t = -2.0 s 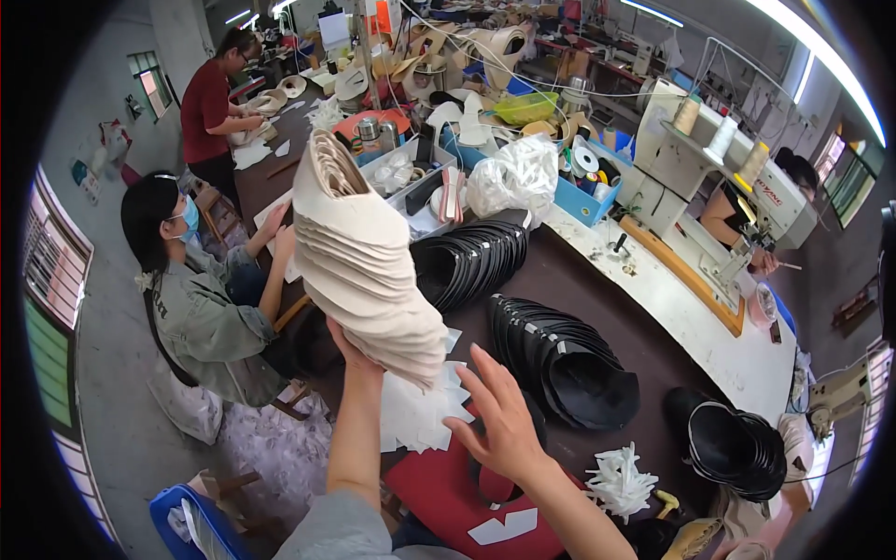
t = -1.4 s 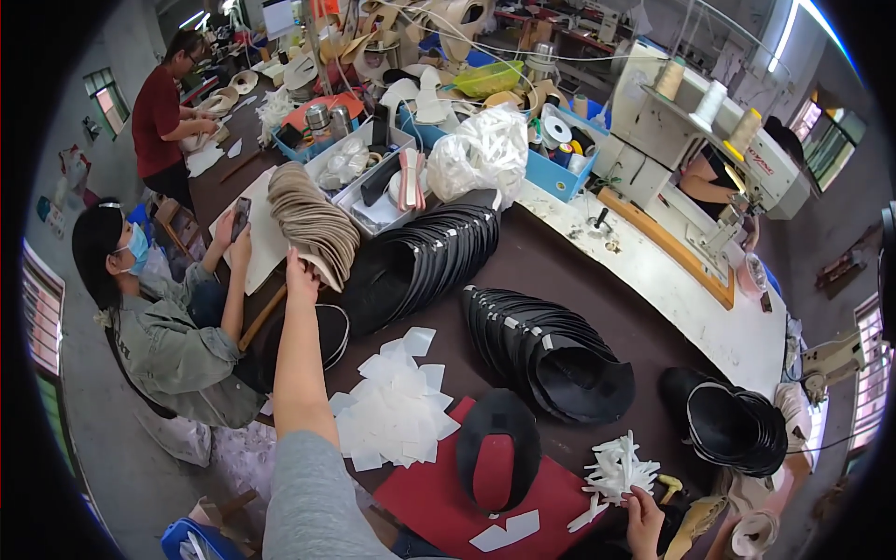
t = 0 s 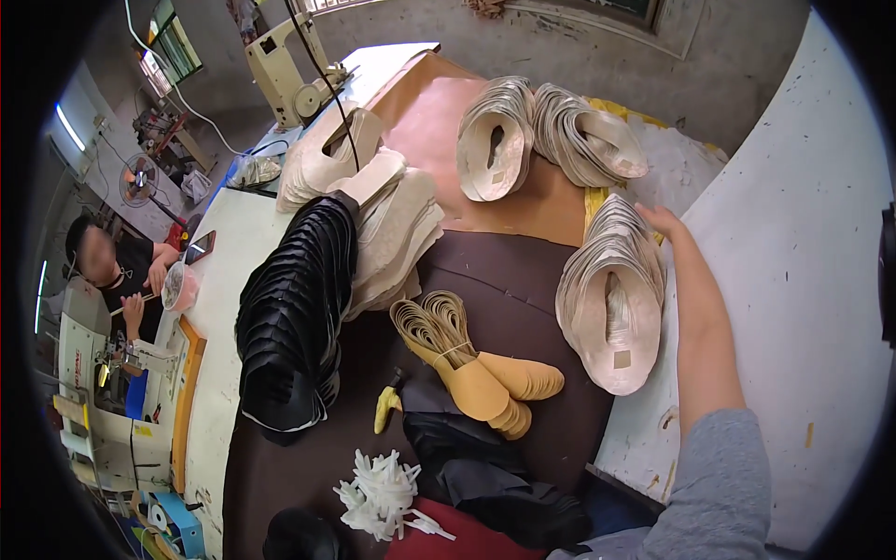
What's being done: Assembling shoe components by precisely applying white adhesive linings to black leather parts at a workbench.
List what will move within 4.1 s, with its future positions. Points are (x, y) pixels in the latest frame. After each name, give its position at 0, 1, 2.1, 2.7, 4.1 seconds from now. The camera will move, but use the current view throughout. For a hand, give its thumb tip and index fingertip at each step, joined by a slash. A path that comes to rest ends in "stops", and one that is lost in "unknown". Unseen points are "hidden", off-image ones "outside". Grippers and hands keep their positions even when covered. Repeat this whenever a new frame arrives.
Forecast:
larger stack of beige shoe uppers: (612, 297) (579, 327) outside outside outside
right hand: (627, 206)/(639, 209) (580, 332)/(589, 261) unknown

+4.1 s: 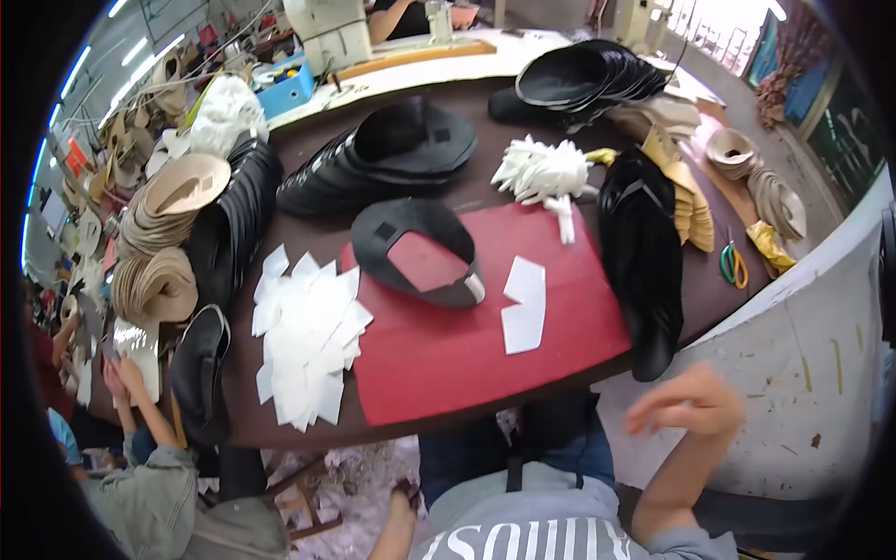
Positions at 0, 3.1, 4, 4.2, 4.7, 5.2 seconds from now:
black shoe upper with white toe: (416, 252) (312, 293) (363, 256) (351, 250) (430, 287) (295, 384)
white notched adhesive lining: (524, 304) (575, 305) (529, 253) (517, 246) (500, 257) (577, 299)
left hand: (429, 488)/(437, 478) (455, 374)/(453, 352) (449, 373)/(455, 339) (435, 369)/(442, 334) (511, 373)/(513, 355) (457, 415)/(456, 407)
right hand: (660, 420)/(635, 417) (592, 308)/(595, 291) (557, 303)/(575, 284) (545, 299)/(562, 284) (544, 319)/(565, 301) (602, 304)/(605, 289)

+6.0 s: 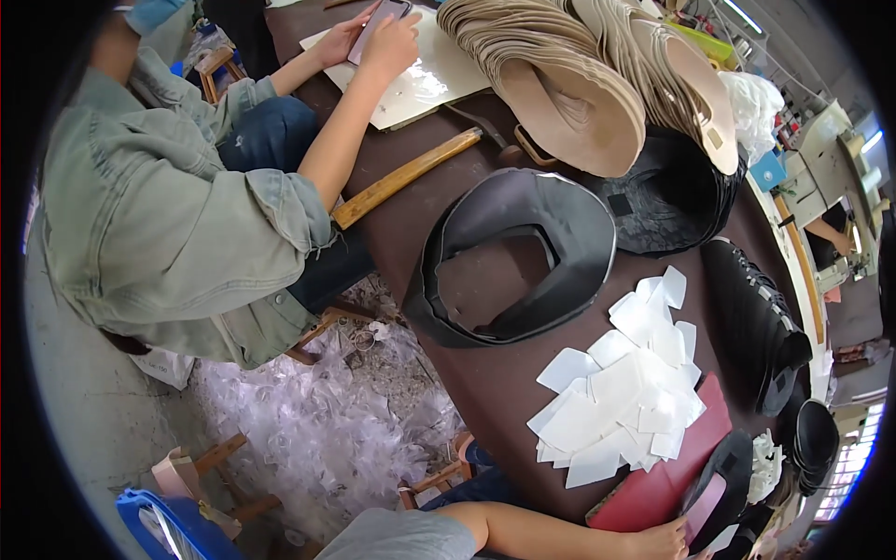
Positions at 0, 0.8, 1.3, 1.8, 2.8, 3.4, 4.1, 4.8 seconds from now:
black shoe upper with white toe: (718, 487) (727, 500) (769, 517) (781, 517) (767, 516) (776, 490) (787, 490) (766, 504)
white notched adhesive lining: (720, 540) (707, 543) outside hidden hidden (775, 556) hidden (780, 548)
left hand: (665, 536)/(667, 530) outside/(697, 559) (759, 559)/(770, 548) (771, 559)/(782, 552) outside (767, 540)/(769, 534) (782, 543)/(794, 526) (773, 534)/(780, 527)
right hand: (710, 519)/(716, 510) (698, 556)/(707, 547) unknown

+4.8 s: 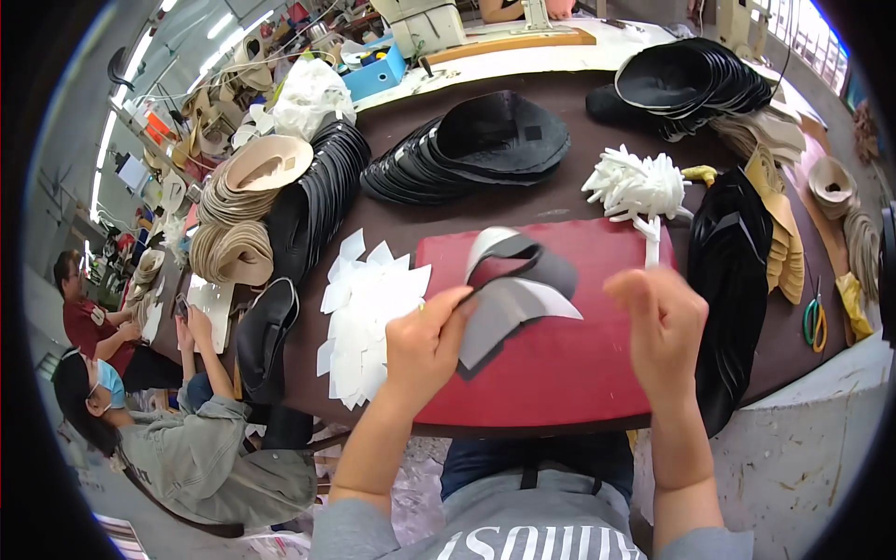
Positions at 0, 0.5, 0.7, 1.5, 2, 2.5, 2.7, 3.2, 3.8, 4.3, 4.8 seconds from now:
black shoe upper with white toe: (512, 280) (527, 310) (522, 300) (493, 404) (436, 379) (500, 256) (500, 256) (534, 278) (548, 266) (554, 274) (560, 270)
white notched adhesive lining: (510, 314) (493, 349) (494, 341) (403, 365) (359, 374) (494, 284) (494, 284) (560, 306) (544, 292) (551, 295) (567, 294)
white foam strip: hidden hidden hidden hidden hidden hidden (619, 202) (655, 211) (555, 291) (554, 286) (559, 283)
left hand: (470, 319)/(474, 300) (484, 320)/(490, 304) (469, 317)/(482, 300) (529, 375)/(533, 359) (441, 362)/(440, 357) (504, 342)/(518, 324) (473, 295)/(490, 276) (518, 316)/(538, 295) (519, 296)/(541, 272) (526, 301)/(551, 279) (551, 296)/(555, 279)
right hand: (598, 296)/(594, 302) (542, 321)/(537, 328) (549, 309)/(547, 309) (572, 381)/(568, 373) (614, 344)/(599, 332) (623, 200)/(618, 197) (623, 210)/(614, 209) (660, 213)/(653, 208) (571, 296)/(573, 276) (569, 289)/(577, 272) (577, 284)/(586, 266)

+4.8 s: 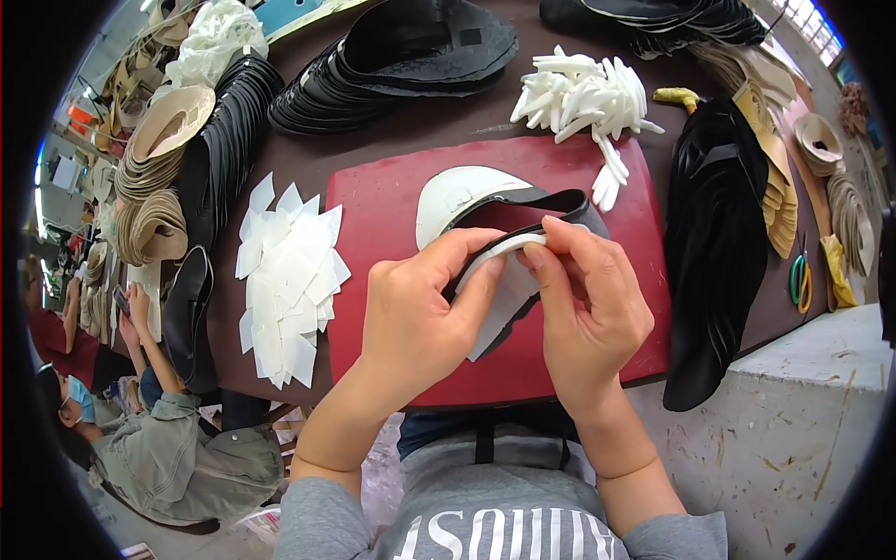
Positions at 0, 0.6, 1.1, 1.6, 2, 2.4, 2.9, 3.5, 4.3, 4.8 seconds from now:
black shoe upper with white toe: (501, 224) (489, 240) (492, 254) (483, 253) (480, 253) (474, 272) (466, 232) (453, 286) (476, 245) (476, 245)
white notched adhesive lining: (507, 298) (517, 291) (490, 334) (477, 350) (478, 356) (492, 328) (495, 268) (442, 275) (465, 160) (465, 160)
white foam strip: (498, 251) (504, 254) (506, 252) (507, 255) (500, 254) (489, 284) (544, 214) (484, 328) hidden hidden
black leather shoe piece: (717, 252) (717, 252) (717, 252) (717, 252) (717, 252) (717, 252) (717, 252) (717, 252) (717, 252) (714, 279)
left hand: (486, 271)/(493, 242) (481, 284)/(488, 247) (470, 329)/(476, 275) unknown
right hand: (530, 251)/(544, 223) (531, 264)/(535, 233) (513, 292)/(500, 288) (501, 292)/(494, 288) (499, 294)/(495, 286) (531, 287)/(531, 260) (573, 245)/(582, 205) (557, 308)/(543, 286) (715, 348)/(731, 338) (757, 347)/(762, 349)

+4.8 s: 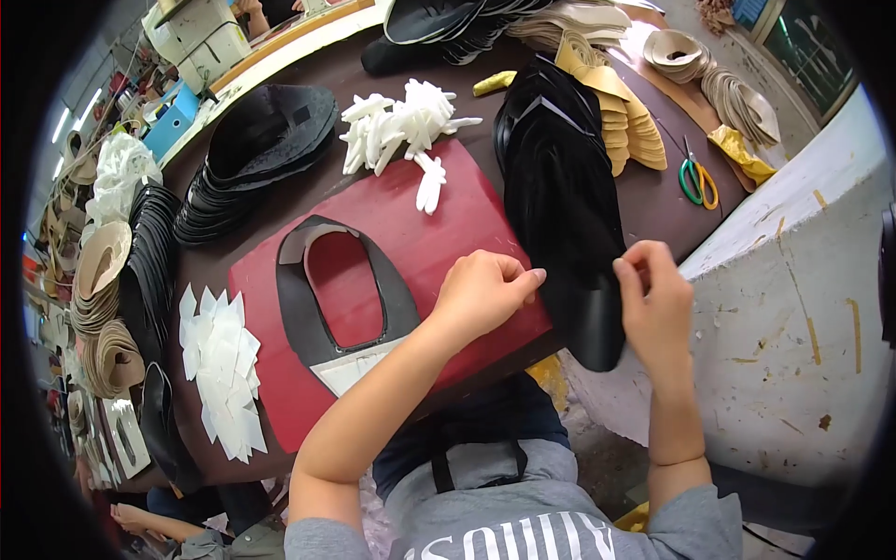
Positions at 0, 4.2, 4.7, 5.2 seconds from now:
black shoe upper with white toe: (346, 301) (361, 339) (390, 279) (425, 255)
white notched adhesive lining: (308, 237) (313, 333) hidden hidden
black leather shoe piece: (567, 231) (417, 256) (417, 249) (445, 219)
left hand: (537, 269)/(510, 304) (413, 356)/(400, 331) (413, 326)/(404, 313) (420, 307)/(414, 291)
right hand: (623, 270)/(628, 270) (423, 283)/(406, 273) (430, 269)/(415, 258) (435, 243)/(435, 226)

